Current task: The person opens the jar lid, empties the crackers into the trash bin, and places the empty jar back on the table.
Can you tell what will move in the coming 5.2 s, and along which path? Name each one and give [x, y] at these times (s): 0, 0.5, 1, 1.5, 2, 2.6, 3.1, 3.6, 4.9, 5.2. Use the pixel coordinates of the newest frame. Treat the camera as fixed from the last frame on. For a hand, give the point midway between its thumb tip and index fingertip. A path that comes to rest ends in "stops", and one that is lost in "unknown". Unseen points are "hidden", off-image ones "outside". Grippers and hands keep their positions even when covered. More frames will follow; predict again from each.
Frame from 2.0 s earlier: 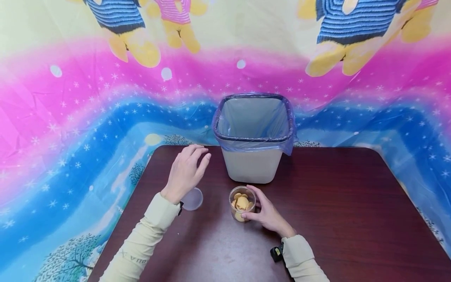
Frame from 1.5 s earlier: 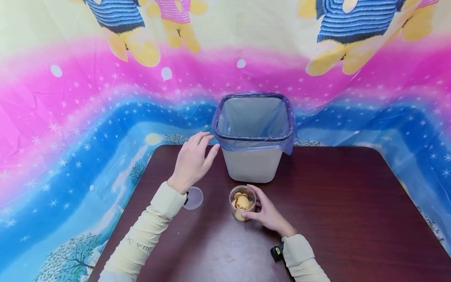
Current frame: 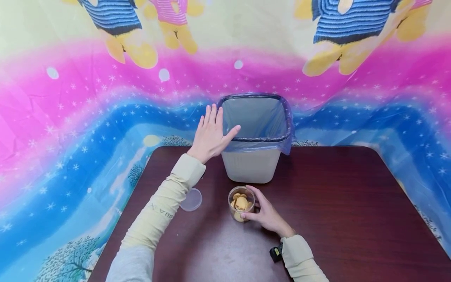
clear plastic jar: [241, 204] [242, 204] [241, 203] [241, 202] [241, 203] [241, 203] [242, 202] [245, 200] [256, 184] [262, 181]
pile of round crackers: [240, 204] [241, 204] [240, 204] [240, 203] [240, 203] [241, 204] [242, 203] [245, 200] [256, 184] [261, 181]
right hand: [246, 201] [247, 200] [247, 201] [244, 204] [244, 206] [244, 205] [245, 204] [248, 202] [259, 188] [264, 185]

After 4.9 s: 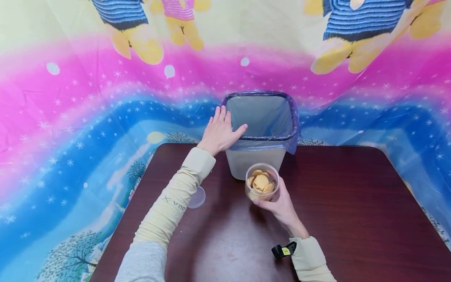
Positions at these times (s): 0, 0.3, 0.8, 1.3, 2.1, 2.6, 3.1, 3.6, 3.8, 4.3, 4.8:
clear plastic jar: [261, 183] [268, 180] [279, 175] [288, 170] [310, 158] [317, 147] [321, 139] [316, 134] [317, 132] [315, 126] [314, 120]
pile of round crackers: [261, 183] [266, 180] [277, 176] [287, 172] [308, 160] [315, 149] [319, 141] [317, 137] [319, 135] [319, 129] [321, 124]
right hand: [264, 187] [269, 184] [280, 179] [288, 175] [310, 164] [317, 152] [321, 144] [316, 140] [318, 138] [320, 129] [321, 122]

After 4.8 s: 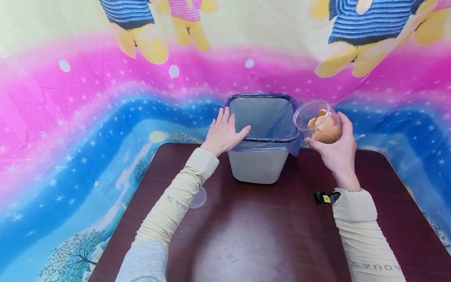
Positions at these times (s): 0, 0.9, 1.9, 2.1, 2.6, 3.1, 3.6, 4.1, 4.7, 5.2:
clear plastic jar: [318, 123] [313, 118] [307, 116] [307, 115] [307, 115] [306, 115] [305, 115] stops
pile of round crackers: [325, 127] [321, 122] [316, 120] [313, 120] [309, 120] [308, 119] [306, 119] [303, 119] [300, 119] [299, 119]
right hand: [325, 124] [322, 119] [318, 116] [317, 116] [316, 115] [314, 115] [313, 116] [312, 115] stops

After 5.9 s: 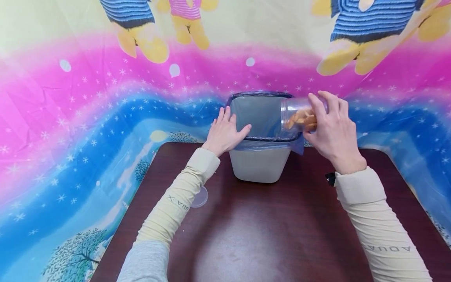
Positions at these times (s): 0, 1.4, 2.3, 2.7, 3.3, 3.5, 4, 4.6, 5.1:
clear plastic jar: [304, 114] [295, 114] [297, 114] [297, 115] [295, 115] [295, 116] [290, 115] stops
pile of round crackers: [302, 120] [293, 120] [296, 119] [295, 120] [294, 121] [293, 121] [288, 123] [281, 124] [283, 126]

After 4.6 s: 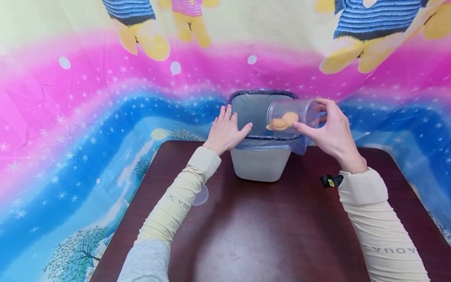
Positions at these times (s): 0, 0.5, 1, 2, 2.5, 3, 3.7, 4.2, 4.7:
right hand: [309, 111] [309, 112] [310, 113] [308, 111] [306, 113] [303, 116] [299, 119] [294, 120] [295, 120]

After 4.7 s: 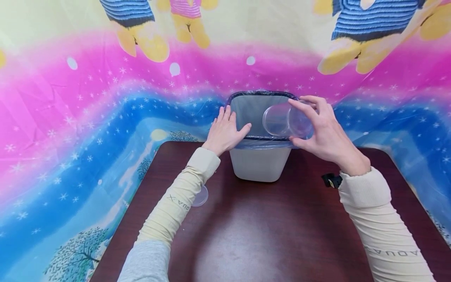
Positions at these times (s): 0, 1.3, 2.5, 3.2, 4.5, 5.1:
clear plastic jar: [288, 121] [295, 118] [313, 123] [316, 124] [321, 129] [319, 132]
right hand: [293, 121] [308, 121] [321, 128] [323, 130] [323, 134] [323, 137]

